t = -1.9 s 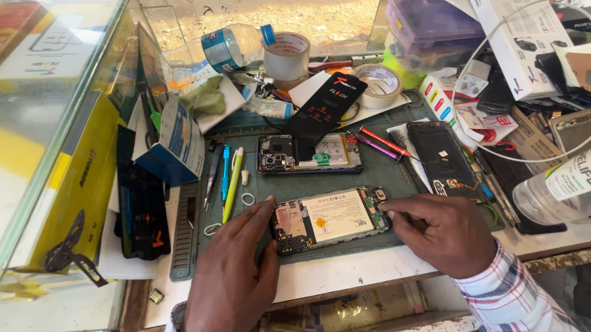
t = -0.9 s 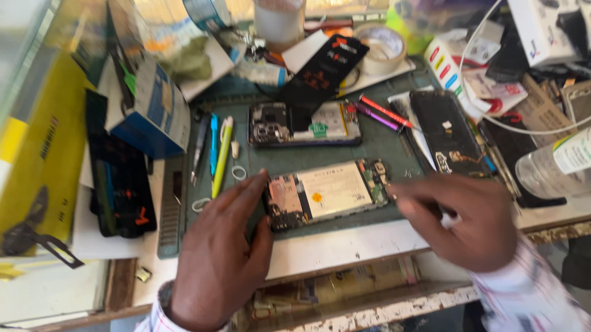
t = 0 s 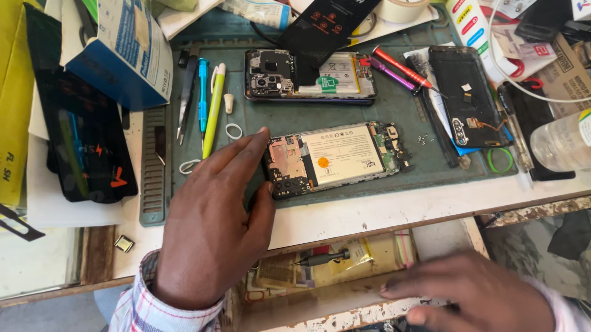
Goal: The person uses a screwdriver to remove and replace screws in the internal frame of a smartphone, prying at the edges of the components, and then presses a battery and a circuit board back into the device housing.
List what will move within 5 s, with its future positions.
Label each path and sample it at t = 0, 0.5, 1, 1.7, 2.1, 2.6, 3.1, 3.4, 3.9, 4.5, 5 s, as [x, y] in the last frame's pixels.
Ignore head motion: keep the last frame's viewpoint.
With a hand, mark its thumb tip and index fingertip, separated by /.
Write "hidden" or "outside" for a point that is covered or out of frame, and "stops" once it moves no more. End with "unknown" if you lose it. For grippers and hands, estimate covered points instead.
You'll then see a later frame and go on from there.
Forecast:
gray precision screwdriver: [323, 258] [323, 258] [373, 265] [458, 64] [442, 82] [425, 94] [428, 96] [429, 102] [476, 36] [299, 103] [289, 92]
worn wooden drawer: [356, 281] [359, 255] stops
left hand: [262, 191]/[259, 130] [258, 192]/[258, 132] [259, 192]/[258, 131] [262, 186]/[257, 127] [262, 189]/[257, 123] [266, 189]/[259, 125] [266, 190]/[259, 125] [266, 190]/[259, 125] [261, 187]/[258, 126] [250, 178]/[243, 123] [270, 186]/[254, 148]
right hand: [415, 312]/[393, 289] [347, 270]/[345, 233] [406, 276]/[397, 256] [490, 39]/[486, 17] [440, 61]/[440, 33] [419, 79]/[421, 50] [424, 86]/[430, 57] [429, 91]/[436, 63] outside [303, 114]/[288, 62] [294, 106]/[283, 53]

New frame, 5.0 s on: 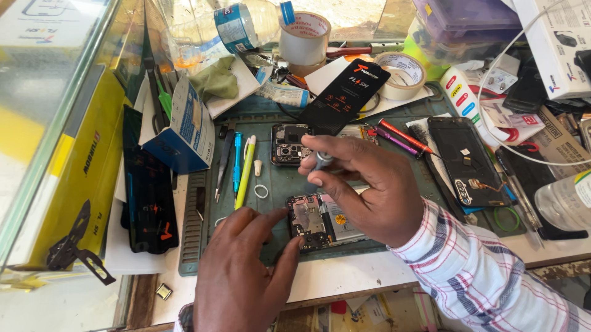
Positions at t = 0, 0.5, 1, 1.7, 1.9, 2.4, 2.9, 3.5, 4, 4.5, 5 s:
gray precision screwdriver: [317, 173] [307, 172] [305, 170] [295, 180] [290, 178] [299, 170] [305, 167] [300, 167] [300, 167] [301, 166] [306, 164]
right hand: [318, 177]/[310, 139] [306, 178]/[299, 137] [305, 173]/[299, 135] [285, 190]/[277, 148] [289, 193]/[269, 149] [296, 188]/[281, 142] [294, 183]/[285, 131] [312, 176]/[281, 127] [321, 176]/[278, 126] [316, 176]/[281, 129] [310, 184]/[293, 120]

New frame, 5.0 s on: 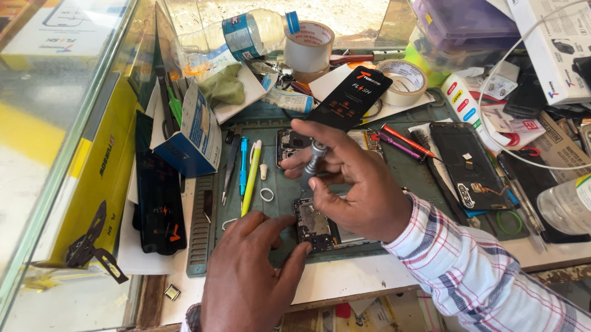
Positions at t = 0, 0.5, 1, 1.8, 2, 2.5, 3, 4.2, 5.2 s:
gray precision screwdriver: [311, 166] [482, 106] [500, 142] [466, 155] [466, 150] [326, 167] [351, 175] [364, 172] [380, 175]
left hand: [303, 250]/[291, 217] [305, 255]/[294, 218] [300, 255]/[286, 226] [300, 255]/[289, 218] [303, 251]/[293, 219] [294, 247]/[289, 237] [300, 248]/[292, 238] [294, 252]/[292, 225] [312, 256]/[297, 235]
right hand: [315, 185]/[299, 123] [469, 124]/[481, 75] [493, 140]/[497, 131] [455, 150]/[463, 150] [455, 151]/[461, 141] [317, 194]/[313, 123] [336, 195]/[339, 140] [365, 182]/[379, 113] [367, 187]/[380, 134]

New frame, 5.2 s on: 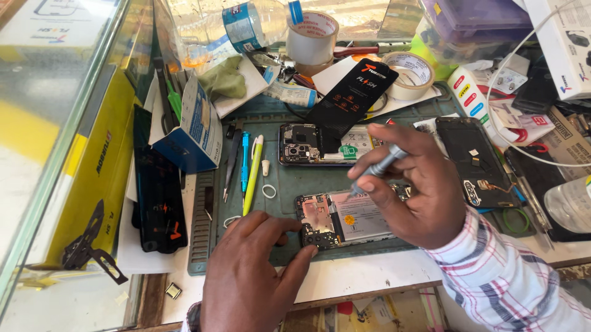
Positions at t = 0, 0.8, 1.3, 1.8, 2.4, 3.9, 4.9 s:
gray precision screwdriver: [377, 171] [351, 188] [354, 162] [344, 161] [343, 168] [340, 165] [338, 166]
right hand: [364, 182]/[377, 128] [341, 198]/[334, 179] [349, 172]/[338, 148] [344, 171]/[342, 120] [334, 181]/[334, 133] [341, 178]/[331, 124] [328, 185]/[327, 124]

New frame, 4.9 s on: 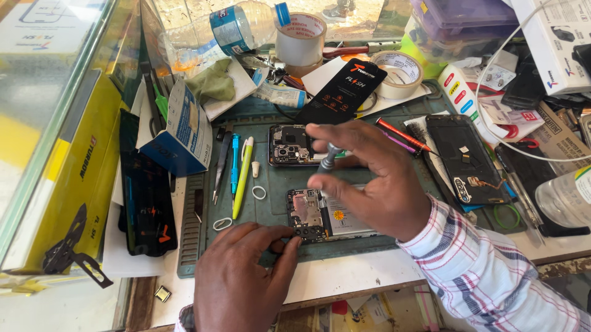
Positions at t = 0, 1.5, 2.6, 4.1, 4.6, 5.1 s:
gray precision screwdriver: [326, 165] [455, 140] [441, 145] [350, 197] [351, 187] [388, 81]
metal motherboard shield plate: [307, 212] [307, 212] [307, 212] [306, 208] [296, 216] [287, 213]
left hand: [295, 243]/[288, 231] [299, 250]/[284, 228] [301, 247]/[285, 221] [299, 242]/[287, 220] [274, 238]/[269, 217] [261, 233]/[255, 219]
right hand: [317, 184]/[314, 124] [448, 148]/[445, 138] [430, 148]/[429, 149] [330, 210]/[314, 176] [336, 197]/[314, 162] [370, 85]/[343, 77]

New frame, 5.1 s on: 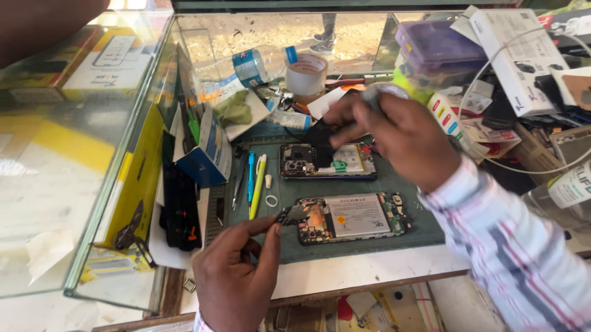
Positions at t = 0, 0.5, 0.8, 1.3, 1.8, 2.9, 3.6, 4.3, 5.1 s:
gray precision screwdriver: [374, 106] [390, 176] [409, 170] [450, 146] [501, 143] [407, 176] [388, 198] [382, 212] [383, 206]
metal motherboard shield plate: [295, 214] [284, 203] [314, 181] [401, 145] [467, 146] hidden [443, 162] stops
left hand: [273, 230]/[269, 219] [264, 205]/[259, 199] [292, 182]/[288, 174] [338, 200]/[321, 167] [313, 241]/[302, 225] [320, 257]/[287, 188] [312, 248]/[294, 189] [312, 249]/[293, 182] [314, 244]/[293, 181]
right hand: [359, 110]/[339, 104] [371, 174]/[357, 164] [378, 165]/[371, 154] [414, 155]/[415, 153] [481, 146]/[492, 145] [403, 180]/[384, 164] [380, 208]/[353, 180] [368, 248]/[351, 189] [373, 246]/[348, 176]

